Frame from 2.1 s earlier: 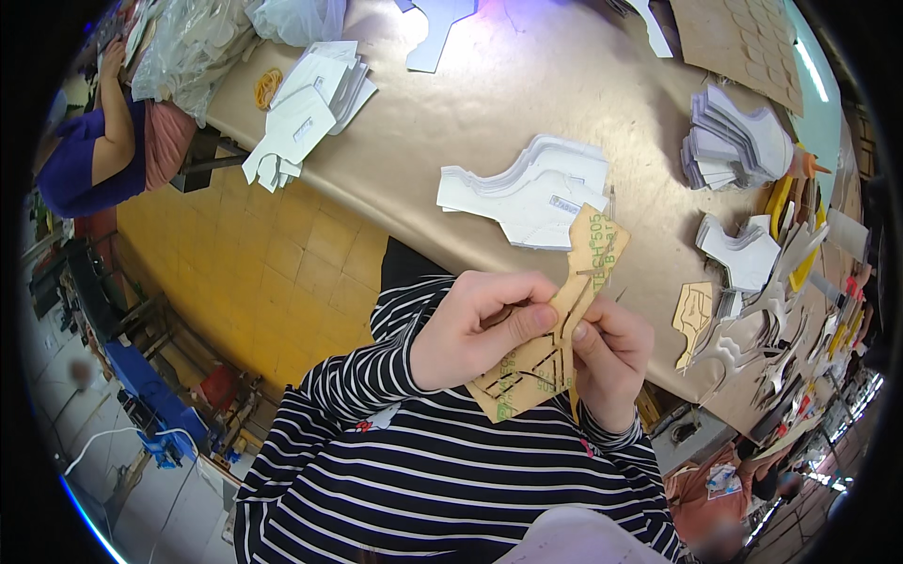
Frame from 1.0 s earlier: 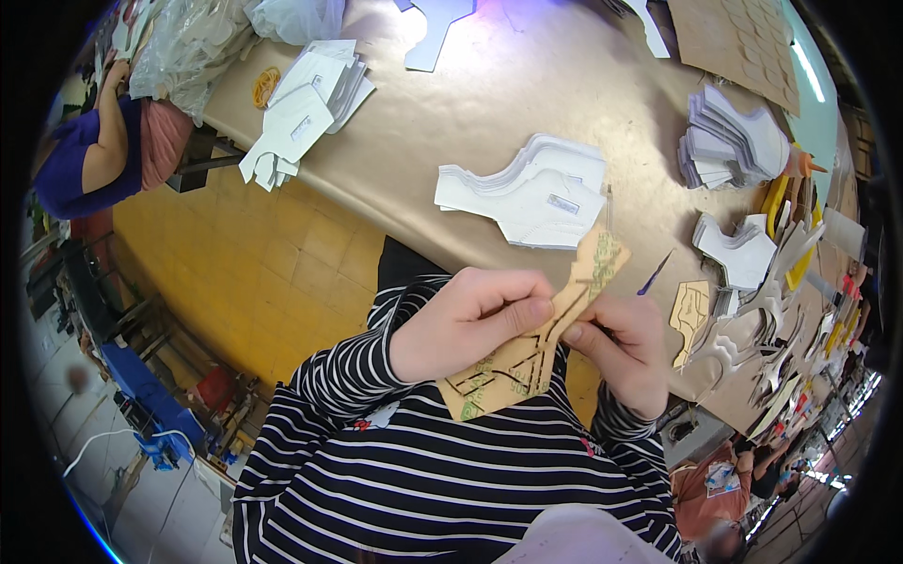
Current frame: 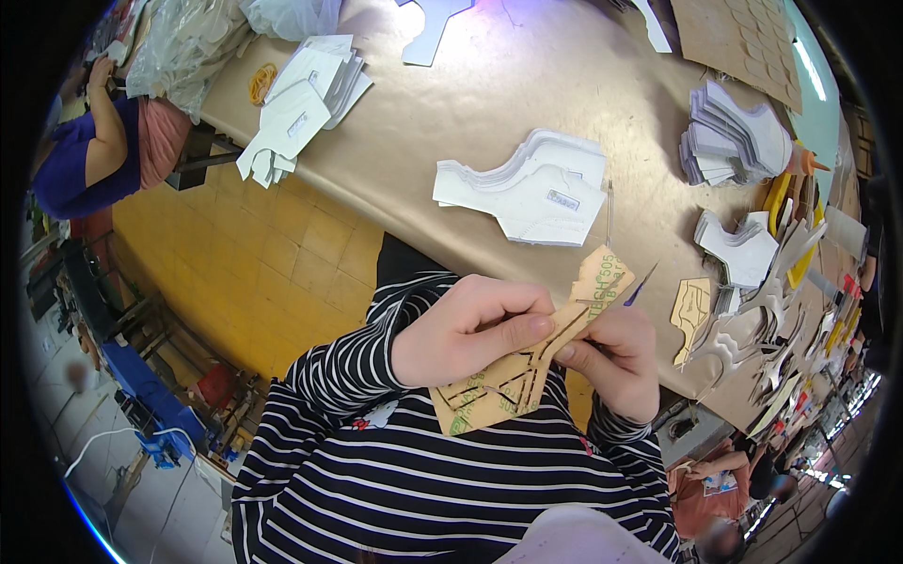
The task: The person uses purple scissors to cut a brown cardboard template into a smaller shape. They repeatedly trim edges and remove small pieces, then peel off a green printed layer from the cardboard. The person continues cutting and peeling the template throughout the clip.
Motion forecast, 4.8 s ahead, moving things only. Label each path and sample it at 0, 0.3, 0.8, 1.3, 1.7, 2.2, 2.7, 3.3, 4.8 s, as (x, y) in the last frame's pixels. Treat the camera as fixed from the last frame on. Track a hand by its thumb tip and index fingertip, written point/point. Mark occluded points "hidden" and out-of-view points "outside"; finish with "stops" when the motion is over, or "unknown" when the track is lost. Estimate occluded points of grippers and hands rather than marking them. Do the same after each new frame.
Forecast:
tan cardboard template with green print: (533, 352) (547, 343) (548, 338) (534, 354) (533, 358) (538, 358) (531, 371) (546, 356) (540, 280)
purple pen-like cutting tool: (629, 300) (630, 299) (630, 296) (631, 293) (636, 282) (639, 279) (642, 276) hidden hidden
left hand: (552, 326)/(527, 341) (554, 322)/(532, 335) (559, 318)/(541, 326) (556, 319)/(545, 335) (563, 321)/(549, 343) (559, 335)/(541, 344) (561, 337)/(544, 354) (561, 339)/(549, 337) (545, 250)/(548, 250)
right hand: (556, 346)/(547, 337) (565, 333)/(547, 330) (568, 323)/(550, 318) (567, 326)/(559, 325) (572, 325)/(564, 322) (576, 324)/(559, 320) (577, 333)/(569, 323) (583, 317)/(568, 317) (567, 288)/(559, 278)

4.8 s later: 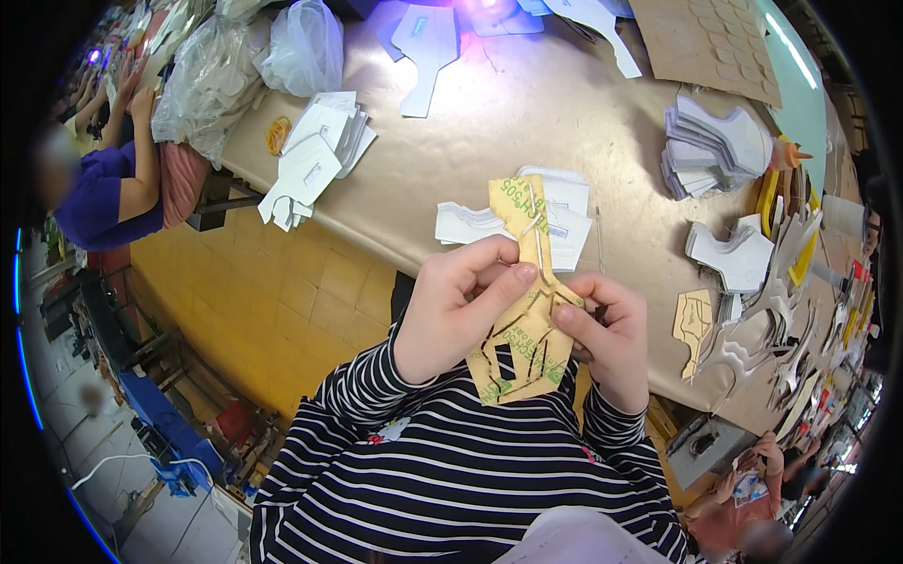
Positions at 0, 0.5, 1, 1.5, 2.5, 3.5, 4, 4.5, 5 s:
tan cardboard template with green print: (528, 302) (521, 303) (526, 300) (528, 269) (584, 230) (584, 230) (573, 219) (562, 218) (553, 247)
purple pen-like cutting tool: hidden hidden (630, 286) (609, 298) (562, 323) (548, 323) (549, 319) (560, 303) (565, 315)
left hand: (529, 274)/(533, 274) (524, 275)/(530, 274) (529, 279)/(530, 277) (518, 259)/(518, 247) (512, 252)/(528, 242) (511, 269)/(517, 241) (509, 265)/(512, 234) (507, 270)/(509, 236) (507, 277)/(511, 253)
right hand: (553, 307)/(547, 299) (550, 312)/(544, 305) (590, 287)/(586, 248) (629, 277)/(608, 243) (555, 278)/(535, 274) (528, 273)/(511, 290) (527, 268)/(509, 278) (531, 272)/(510, 280) (547, 261)/(528, 284)

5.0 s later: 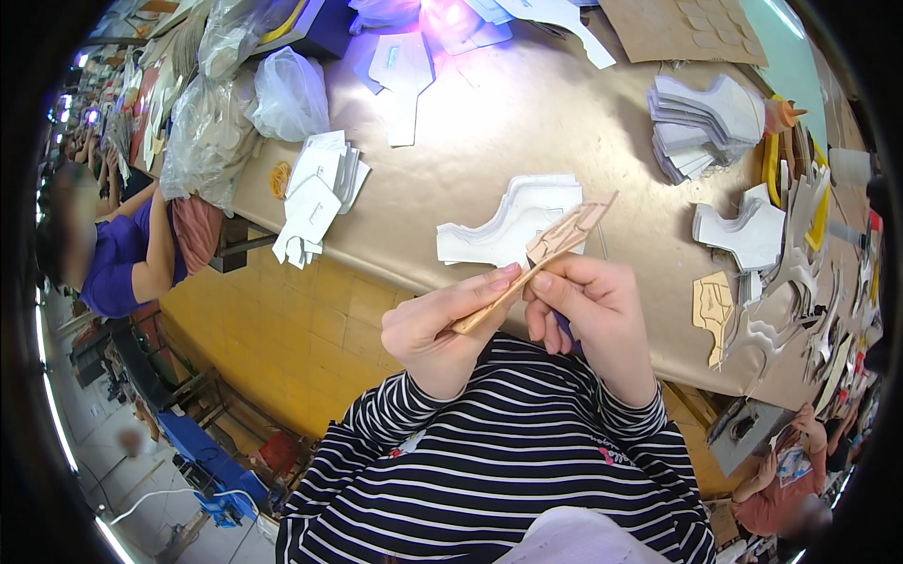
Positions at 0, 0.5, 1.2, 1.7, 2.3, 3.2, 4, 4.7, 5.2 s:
tan cardboard template with green print: (543, 257) (560, 235) (547, 230) (522, 224) (535, 243) (535, 245) (533, 233) (546, 235) (532, 226)
purple pen-like cutting tool: (563, 323) (602, 311) (583, 307) (538, 307) (598, 305) (613, 315) (577, 254) (604, 288) (601, 286)
left hand: (503, 292)/(502, 268) (507, 267)/(509, 248) (504, 266)/(503, 240) (492, 266)/(481, 242) (496, 278)/(495, 250) (520, 257)/(525, 233) (525, 265)/(527, 241) (523, 268)/(522, 247) (510, 257)/(507, 230)
right hand: (537, 272)/(523, 296) (536, 267)/(530, 277) (521, 270)/(507, 280) (511, 255)/(493, 270) (534, 264)/(525, 279) (594, 268)/(579, 258) (564, 253)/(559, 237) (550, 267)/(549, 260) (536, 257)/(532, 256)

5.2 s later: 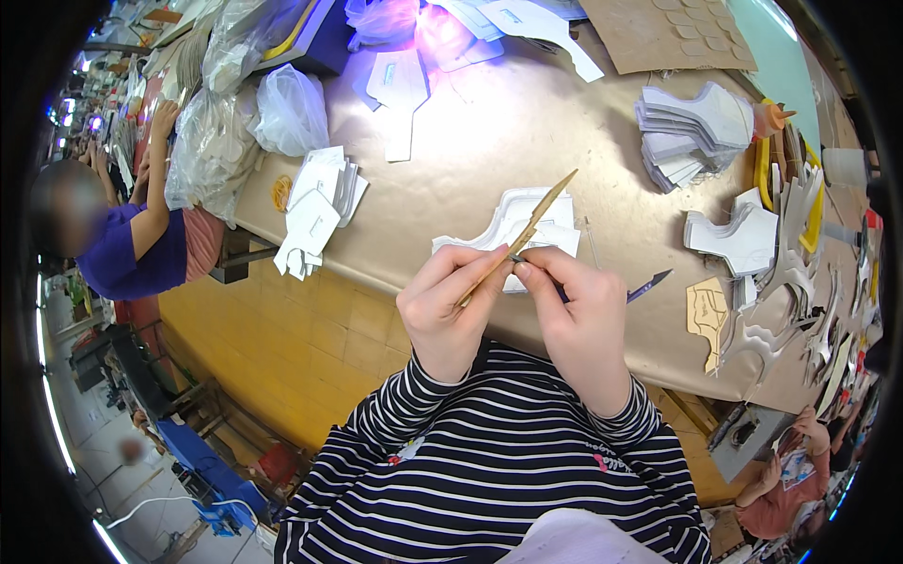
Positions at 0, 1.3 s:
purple pen-like cutting tool: (590, 293) (619, 309)

